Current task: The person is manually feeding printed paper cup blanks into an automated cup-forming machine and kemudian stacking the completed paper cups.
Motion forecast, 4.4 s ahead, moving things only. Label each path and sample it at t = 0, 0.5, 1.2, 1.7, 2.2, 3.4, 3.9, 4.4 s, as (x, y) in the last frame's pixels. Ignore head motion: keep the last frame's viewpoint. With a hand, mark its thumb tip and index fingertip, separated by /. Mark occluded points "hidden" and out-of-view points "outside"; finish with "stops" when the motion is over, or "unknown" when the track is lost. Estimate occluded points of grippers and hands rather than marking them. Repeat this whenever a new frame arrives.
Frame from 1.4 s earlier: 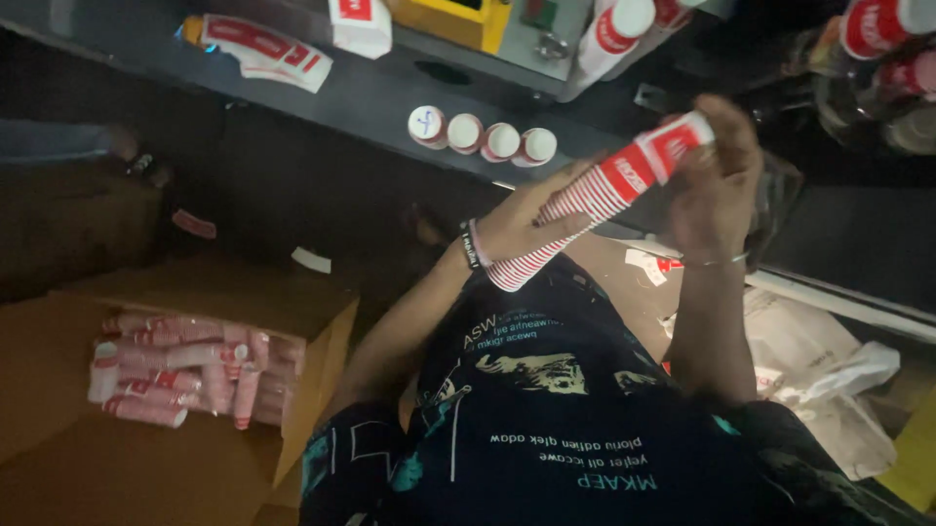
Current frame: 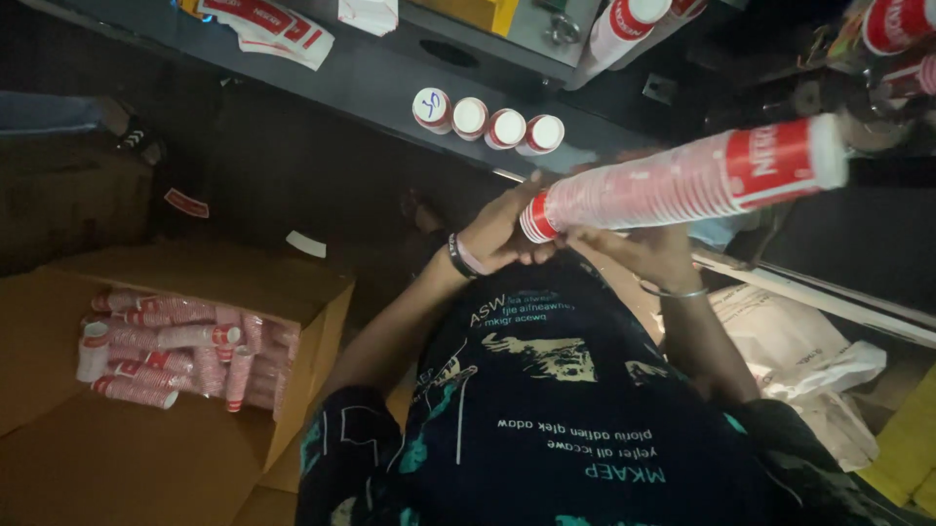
stack of red paper cups: (687, 178) (579, 138) (588, 138) stops
short stack of red paper cups: (538, 219) (525, 197) (535, 189) (741, 3) outside hidden hidden hidden
stack of red paper cups: (658, 29) (658, 29) (658, 29) (658, 29) (680, 12) (655, 161) (626, 156) (626, 156)
small stack of red paper cups: hidden hidden hidden hidden hidden (554, 214) (577, 214) (494, 212)
left hand: (527, 171)/(562, 209) (512, 203)/(517, 185) (521, 189)/(533, 177) (540, 177)/(563, 160) (483, 206)/(499, 199) (552, 239)/(549, 196) (565, 241)/(562, 190) (480, 245)/(511, 175)
right hand: (578, 235)/(595, 177) (562, 157)/(584, 135) (592, 158)/(617, 125) (688, 37)/outside (615, 59)/(637, 26) (622, 171)/(652, 157) (617, 210)/(627, 186) (776, 136)/(823, 108)

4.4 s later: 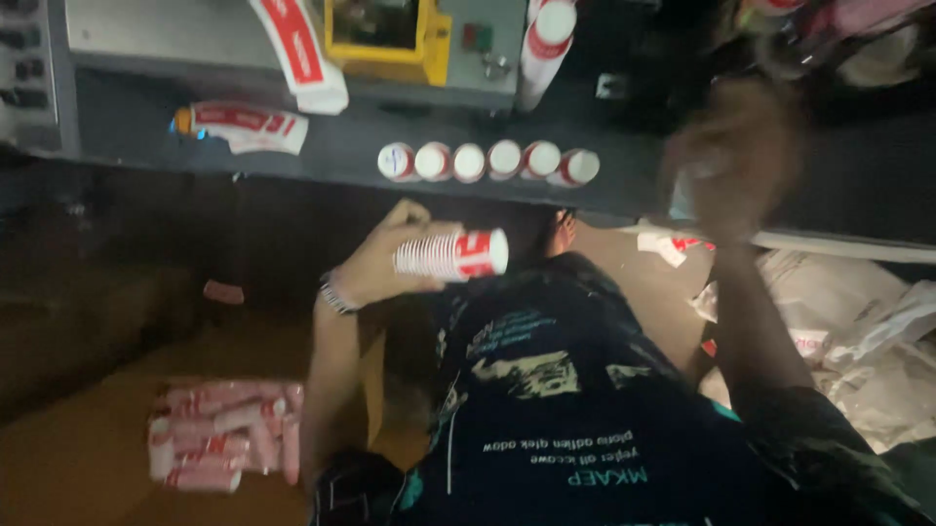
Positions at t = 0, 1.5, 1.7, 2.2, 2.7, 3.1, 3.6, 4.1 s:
long stack of red paper cups: hidden (831, 277) (798, 310) (306, 152) (817, 130) (728, 90) (509, 234) (498, 195)
tall stack of red paper cups: hidden hidden hidden hidden hidden hidden outside (576, 40)
left hand: (446, 286)/(456, 219) (590, 311)/(597, 187) (593, 369)/(622, 200) (287, 155)/(132, 82) (527, 218)/(533, 175) (616, 265)/(605, 114) (510, 270)/(517, 195) (518, 316)/(503, 241)
right hand: (695, 122)/(725, 87) (585, 278)/(588, 219) (574, 279)/(575, 233) (547, 280)/(548, 216) outside (820, 65)/outside (649, 52)/outside (580, 69)/(613, 27)

